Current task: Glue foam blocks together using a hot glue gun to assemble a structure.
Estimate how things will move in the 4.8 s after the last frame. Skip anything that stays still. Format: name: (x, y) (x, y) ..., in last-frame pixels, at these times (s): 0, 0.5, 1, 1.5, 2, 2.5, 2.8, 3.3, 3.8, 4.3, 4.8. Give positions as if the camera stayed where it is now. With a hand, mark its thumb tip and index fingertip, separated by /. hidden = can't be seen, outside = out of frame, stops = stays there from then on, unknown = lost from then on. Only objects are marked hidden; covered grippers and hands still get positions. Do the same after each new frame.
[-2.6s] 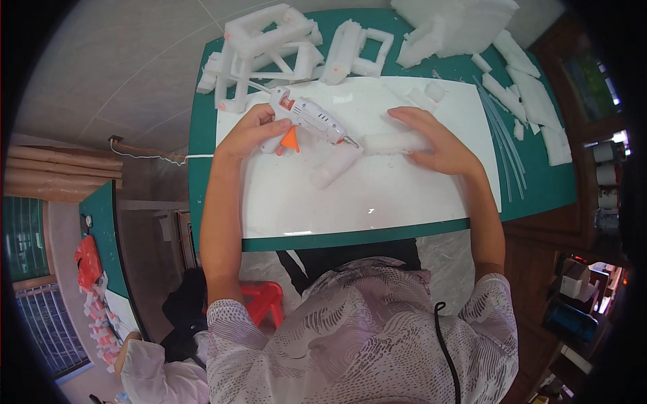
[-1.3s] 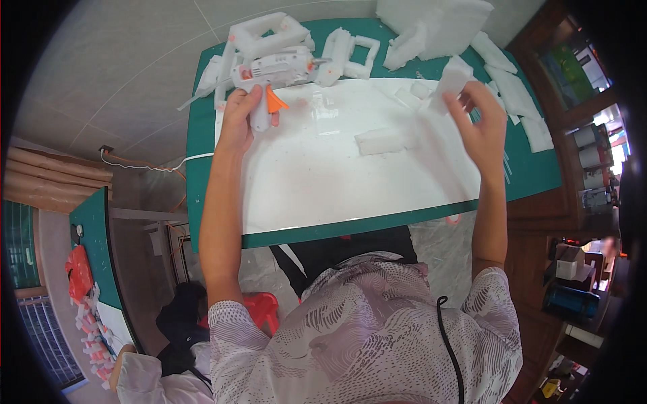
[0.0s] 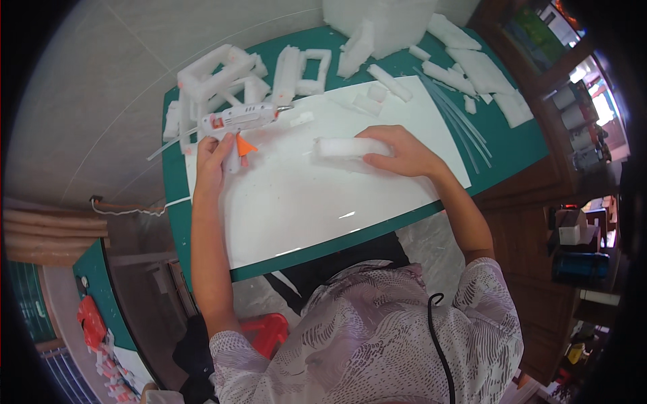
white hot glue gun: (241, 119) (235, 124) (237, 120) (237, 122) (247, 129) (248, 127) (248, 123) (253, 121) (261, 121) (263, 141) (254, 159)
white foam strip: (349, 158) (349, 158) (349, 158) (349, 158) (349, 158) (349, 158) (349, 158) (349, 158) (349, 158) (334, 159) (333, 164)
white foam strip: (353, 147) (347, 159) (372, 155) (372, 156) (372, 156) (372, 156) (372, 156) (369, 154) (367, 133) (355, 135) (355, 135)
small white foam block: (458, 70) (458, 70) (458, 70) (458, 70) (451, 59) (444, 49) (433, 56) hidden hidden hidden hidden
left hand: (227, 136)/(234, 133) (221, 137)/(229, 135) (222, 136)/(228, 133) (227, 137)/(233, 134) (232, 143)/(238, 138) (233, 142)/(239, 138) (235, 140)/(240, 135) (240, 137)/(244, 135) (247, 138)/(253, 133) (254, 163)/(254, 146) (246, 180)/(247, 164)
right hand: (365, 162)/(357, 144) (359, 177)/(352, 161) (376, 153)/(370, 145) (464, 70)/(460, 61) (454, 72)/(453, 62) (447, 46)/(442, 42) (436, 47)/(428, 47) (376, 162)/(379, 142) (373, 143)/(380, 121) (349, 169)/(341, 149) (361, 154)/(358, 132)

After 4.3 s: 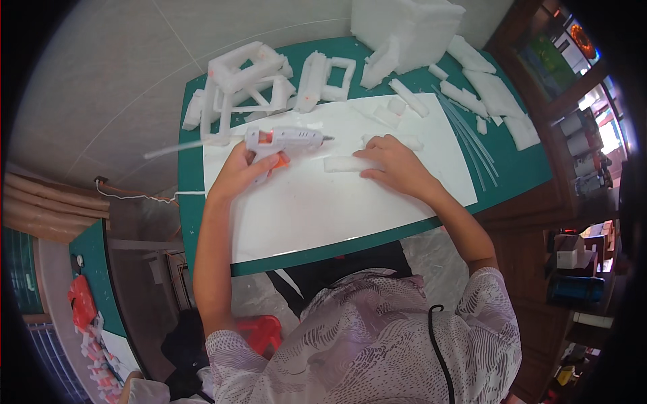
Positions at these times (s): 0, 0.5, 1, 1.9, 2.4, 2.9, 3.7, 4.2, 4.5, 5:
white hot glue gun: (286, 138) (275, 155) (279, 165) (280, 165) (279, 167) (264, 153) (269, 150) (271, 149) stops
small white foam block: hidden hidden hidden hidden hidden (390, 152) (357, 156) (335, 156) (333, 159) (331, 160)
left hand: (276, 158)/(276, 143) (265, 175)/(267, 159) (269, 185)/(271, 178) (271, 185)/(270, 173) (268, 186)/(269, 175) (255, 172)/(257, 159) (262, 170)/(266, 158) (264, 168)/(265, 156) (266, 167)/(266, 153) (269, 168)/(271, 155)
right hand: (365, 176)/(359, 156) (379, 162)/(377, 141) (366, 179)/(364, 163) (365, 180)/(363, 163) (365, 180)/(362, 164) (384, 171)/(377, 139) (367, 165)/(355, 146) (344, 168)/(339, 152) (340, 168)/(339, 154) (339, 170)/(338, 154)

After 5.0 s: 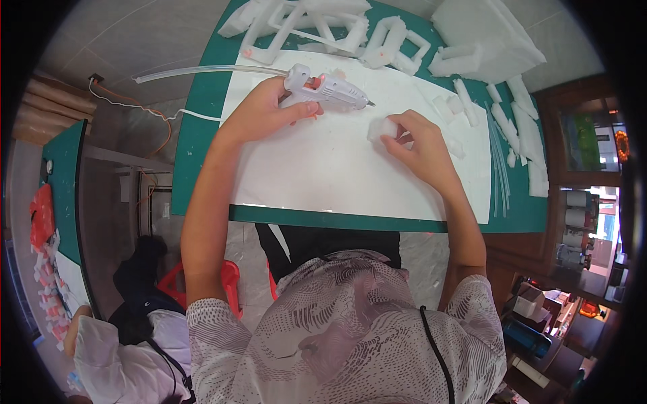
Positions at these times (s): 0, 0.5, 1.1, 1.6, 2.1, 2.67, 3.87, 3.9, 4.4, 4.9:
white hot glue gun: (328, 88) (325, 89) (324, 87) (321, 86) (316, 85) stops
small white foam block: (384, 128) (382, 129) (380, 128) (379, 126) (378, 129) (392, 114) stops
small white foam block: (455, 104) (455, 104) (455, 104) (455, 104) (455, 104) (455, 104) (458, 129) (454, 134) hidden hidden
left hand: (315, 108)/(317, 96) (312, 107)/(317, 96) (312, 106)/(316, 97) (308, 105)/(309, 94) (304, 103)/(307, 91) stops
right hand: (386, 141)/(388, 124) (383, 142)/(386, 126) (381, 142)/(385, 129) (381, 145)/(383, 118) (413, 159)/(415, 130) (412, 155)/(418, 147) (448, 134)/(454, 122) (444, 140)/(447, 128) (395, 164)/(381, 144) (416, 148)/(422, 114)

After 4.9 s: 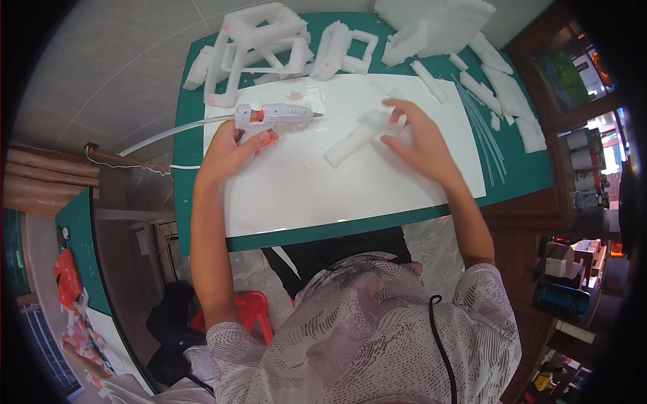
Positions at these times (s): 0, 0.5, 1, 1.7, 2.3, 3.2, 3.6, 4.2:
white hot glue gun: (275, 116) (275, 120) (278, 122) (279, 121) (279, 120) (267, 110) stops
white foam strip: (352, 144) (347, 148) (351, 132) stops
small white foam block: hidden hidden hidden hidden hidden (411, 117) (410, 112) (382, 105)
left hand: (266, 135)/(269, 123) (266, 138)/(270, 126) (268, 141)/(272, 131) (269, 139)/(270, 133) (270, 138)/(269, 129) (259, 131)/(260, 117) (256, 127)/(256, 113) (262, 127)/(261, 115)
right hand: (385, 143)/(381, 108) (381, 139)/(364, 112) (377, 143)/(375, 122) (380, 140)/(382, 118) unknown

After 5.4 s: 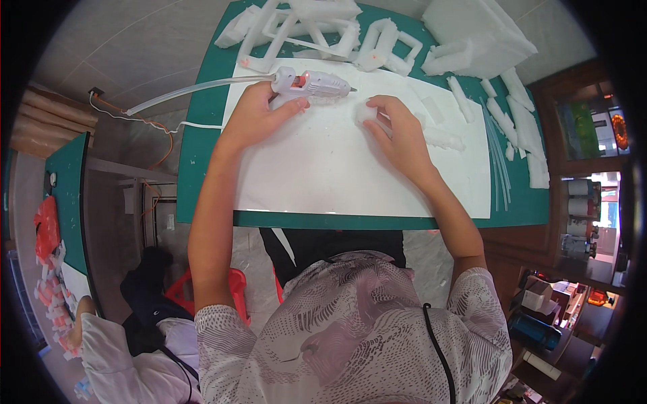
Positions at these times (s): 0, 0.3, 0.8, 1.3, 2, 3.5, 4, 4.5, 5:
white hot glue gun: (312, 85) (312, 85) (310, 87) (306, 85) (305, 87) (314, 98) (314, 93) stops
small white foam block: (419, 120) (419, 120) (419, 120) (419, 120) (419, 120) (419, 120) (420, 121) (401, 122) (401, 122)
small white foam block: (366, 113) (363, 114) (363, 113) (363, 112) (369, 117) (369, 117) (371, 122) (352, 116) (352, 116)
right hand: (367, 123)/(370, 107) (366, 123)/(369, 108) (364, 124)/(369, 109) (363, 125)/(366, 107) (391, 130)/(387, 98) (456, 153)/(452, 134) (414, 136)/(413, 99) (418, 144)/(417, 110) (414, 142)/(411, 137)

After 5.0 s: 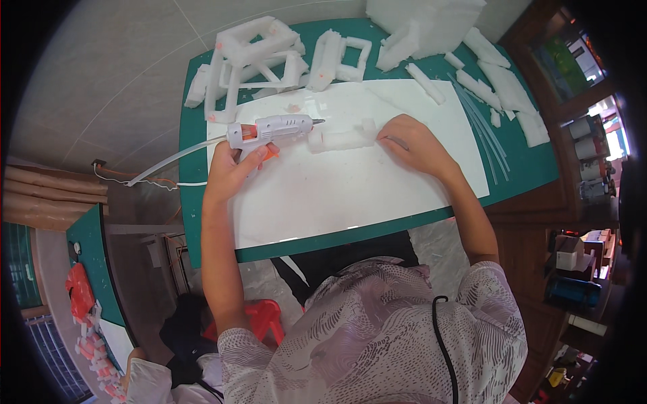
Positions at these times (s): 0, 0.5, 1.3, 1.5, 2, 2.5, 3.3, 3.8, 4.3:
white hot glue gun: (272, 129) (272, 131) (269, 133) (267, 133) (268, 130) (267, 134) (291, 124) (319, 121) (319, 124)
left hand: (264, 148)/(264, 135) (264, 149)/(266, 136) (258, 151)/(260, 138) (257, 152)/(259, 139) (259, 149)/(260, 137) (258, 153)/(258, 143) (280, 144)/(281, 131) (313, 142)/(306, 128) (315, 143)/(306, 132)
right hand: (387, 143)/(384, 139) (401, 143)/(388, 134) (372, 149)/(361, 113) stops

